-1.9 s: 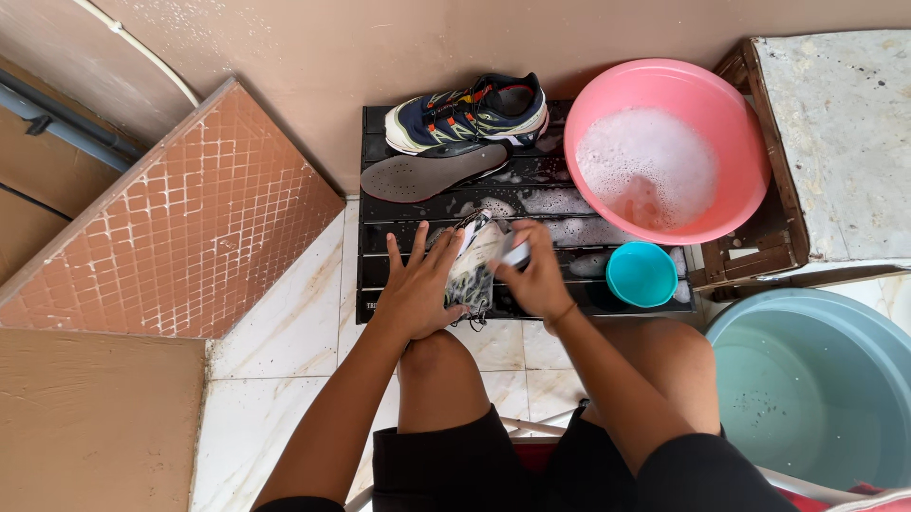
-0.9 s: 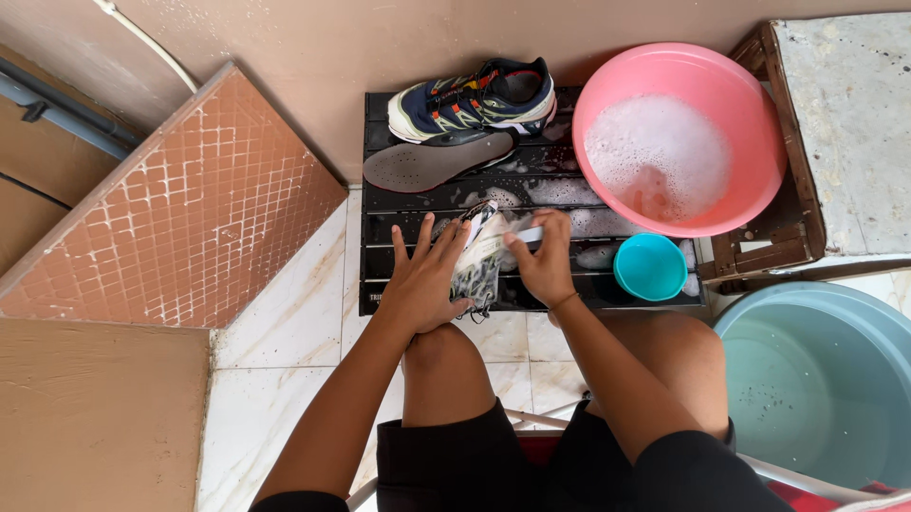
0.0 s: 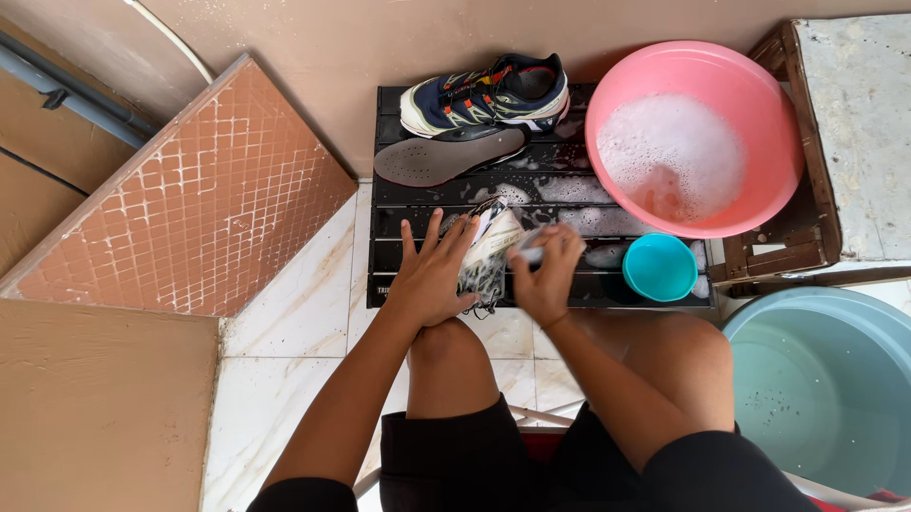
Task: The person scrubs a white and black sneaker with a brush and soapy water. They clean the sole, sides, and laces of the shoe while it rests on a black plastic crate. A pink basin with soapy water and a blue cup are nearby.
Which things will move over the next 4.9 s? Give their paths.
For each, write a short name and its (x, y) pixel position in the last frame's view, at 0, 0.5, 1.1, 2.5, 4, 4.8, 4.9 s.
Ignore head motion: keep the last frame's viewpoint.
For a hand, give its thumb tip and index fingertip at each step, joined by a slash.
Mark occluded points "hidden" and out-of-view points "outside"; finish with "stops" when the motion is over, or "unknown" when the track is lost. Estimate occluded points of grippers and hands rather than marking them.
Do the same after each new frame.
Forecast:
small pale scrub brush: (528, 250) (527, 244) (512, 212) (638, 160) (512, 211) (515, 210) (488, 233)
right hand: (509, 247)/(533, 252) (509, 244)/(534, 246) (487, 216)/(512, 197) (617, 173)/(632, 155) (498, 216)/(517, 208) (500, 213)/(521, 203) (469, 243)/(481, 237)

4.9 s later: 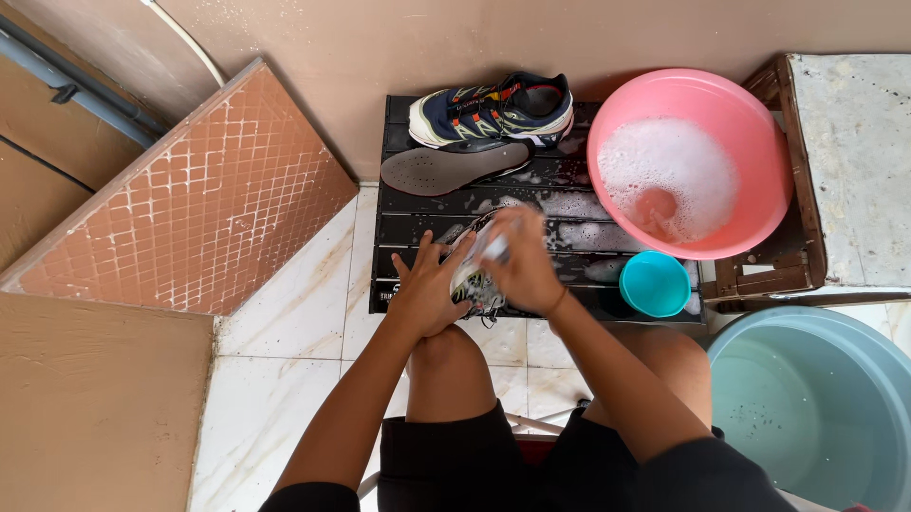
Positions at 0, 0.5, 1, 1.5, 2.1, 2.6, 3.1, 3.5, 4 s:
small pale scrub brush: (492, 245) (531, 228) (528, 253) (522, 265) (519, 269) (531, 257) (540, 252) (517, 272) (497, 282)
right hand: (473, 254)/(485, 248) (520, 228)/(540, 224) (511, 258)/(531, 252) (499, 269)/(523, 264) (499, 268)/(525, 265) (513, 256)/(538, 255) (523, 253)/(543, 250) (495, 272)/(516, 269) (471, 297)/(492, 276)

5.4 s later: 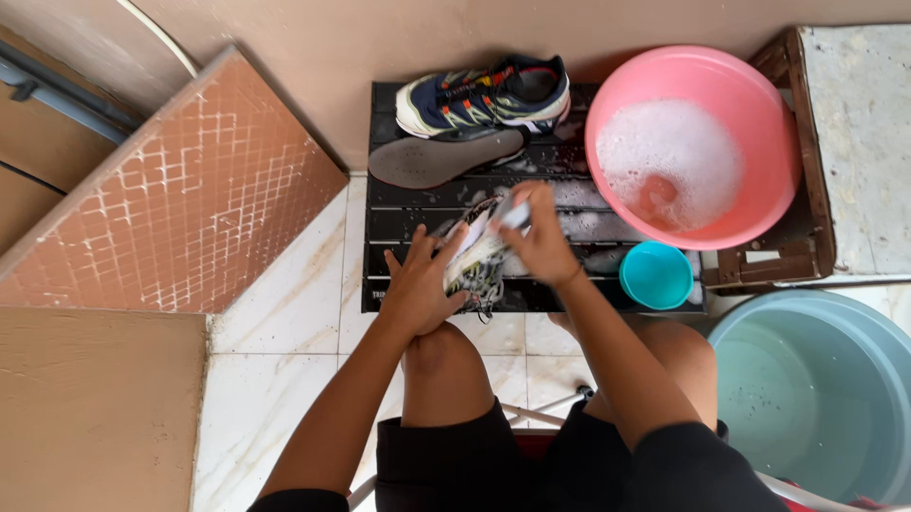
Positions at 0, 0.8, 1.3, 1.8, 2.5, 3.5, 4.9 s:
small pale scrub brush: (512, 215) (516, 215) (520, 215) (504, 229) (519, 204) (489, 257) (525, 233)
right hand: (497, 220)/(513, 206) (492, 221)/(515, 207) (503, 222)/(521, 205) (481, 237)/(501, 224) (500, 207)/(531, 198) (458, 264)/(482, 248) (508, 230)/(537, 230)

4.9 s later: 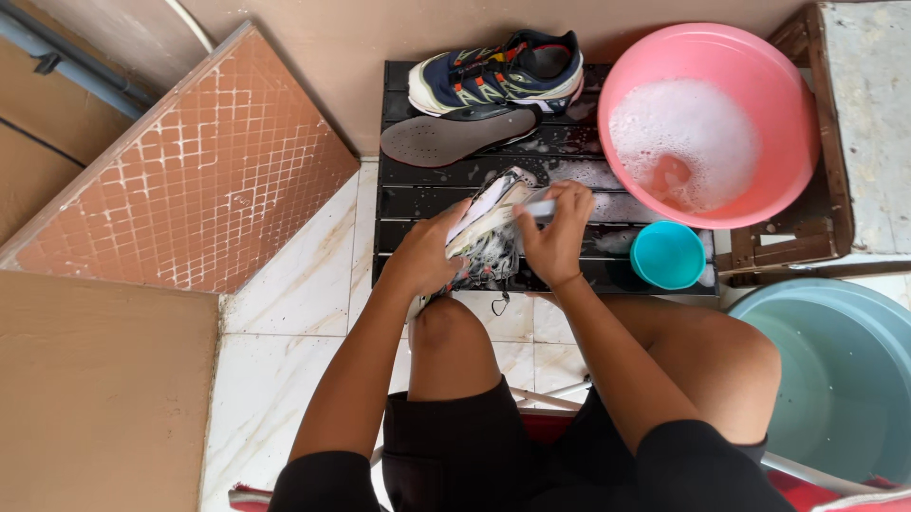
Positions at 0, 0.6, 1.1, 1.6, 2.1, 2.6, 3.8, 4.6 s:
soapy white and dark sneaker: (480, 235) (462, 222) (458, 214) (482, 222) (487, 225) (481, 221) (478, 229) (489, 229)
small pale scrub brush: (535, 208) (655, 150) (627, 152) (533, 212) (556, 193) (557, 192) (570, 180) (550, 200)
left hand: (462, 262)/(465, 199) (451, 220)/(441, 177) (445, 214)/(429, 176) (467, 228)/(450, 190) (488, 197)/(475, 169) (459, 212)/(467, 190) (466, 218)/(473, 196) (470, 208)/(464, 159)
right hand: (518, 204)/(547, 205) (636, 162)/(666, 149) (605, 160)/(634, 136) (512, 229)/(532, 193) (531, 203)/(559, 172) (536, 200)/(562, 174) (552, 183)/(575, 162) (552, 184)/(563, 181)

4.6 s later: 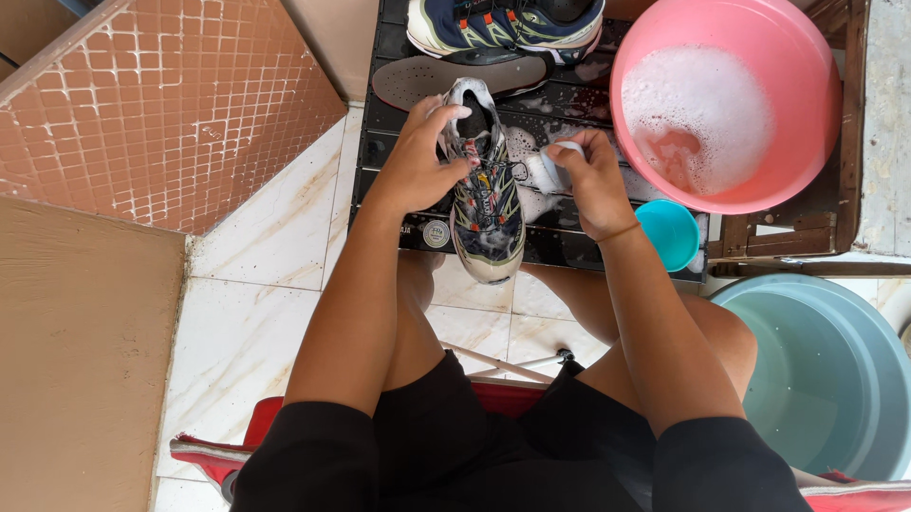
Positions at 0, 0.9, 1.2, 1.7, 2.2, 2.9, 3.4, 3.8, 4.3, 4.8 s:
soapy white and dark sneaker: (483, 188) (502, 187) (481, 205) (502, 176) (481, 182) (480, 180) (478, 185) (494, 176) (486, 161) (479, 160)
small pale scrub brush: (551, 165) (588, 144) (560, 160) (554, 162) (532, 167) (502, 190) (521, 173) (485, 215) (525, 175) (477, 226)
left hand: (464, 161)/(464, 106) (500, 161)/(466, 152) (463, 182)/(450, 185) (479, 207)/(475, 176) (445, 177)/(468, 151) (465, 175)/(478, 152) (454, 180)/(471, 158) (452, 258)/(471, 145) (457, 225)/(428, 134) (450, 206)/(415, 142)
right hand: (555, 147)/(567, 146) (592, 132)/(602, 121) (541, 168)/(564, 145) (537, 168)/(561, 155) (510, 168)/(537, 162) (476, 196)/(493, 190) (501, 179)/(522, 167) (460, 222)/(483, 208) (506, 175)/(528, 175) (455, 247)/(472, 233)

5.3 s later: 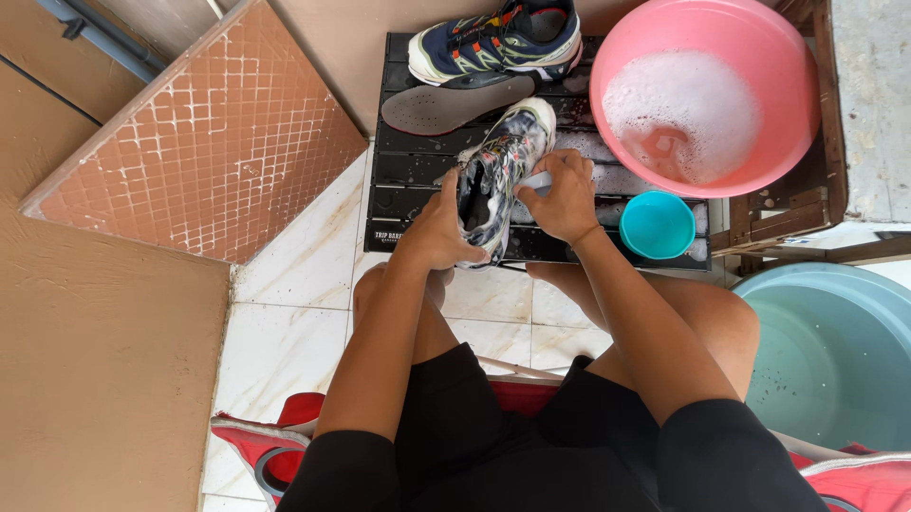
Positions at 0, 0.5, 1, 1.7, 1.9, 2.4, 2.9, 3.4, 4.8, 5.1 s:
soapy white and dark sneaker: (500, 174) (491, 174) (487, 172) (500, 158) (503, 170) (486, 159) (495, 173) (525, 195) (488, 176) (485, 179)
small pale scrub brush: (534, 182) (525, 179) (658, 117) (574, 134) (588, 129) (564, 114) (530, 154) (582, 155) (552, 187) (530, 211)
left hand: (486, 261)/(454, 167) (473, 197)/(450, 165) (447, 221)/(408, 156) (514, 188)/(462, 122) (501, 206)/(476, 145) (510, 199)/(477, 145) (521, 207)/(493, 139) (534, 234)/(529, 165) (495, 218)/(483, 163) (506, 225)/(481, 167)
right hand: (520, 189)/(536, 182) (509, 188)/(528, 175) (640, 124)/(669, 116) (559, 139)/(571, 124) (565, 135)/(596, 112) (561, 130)/(582, 102) (551, 160)/(525, 118) (552, 160)/(573, 128) (517, 212)/(562, 150) (491, 242)/(525, 192)

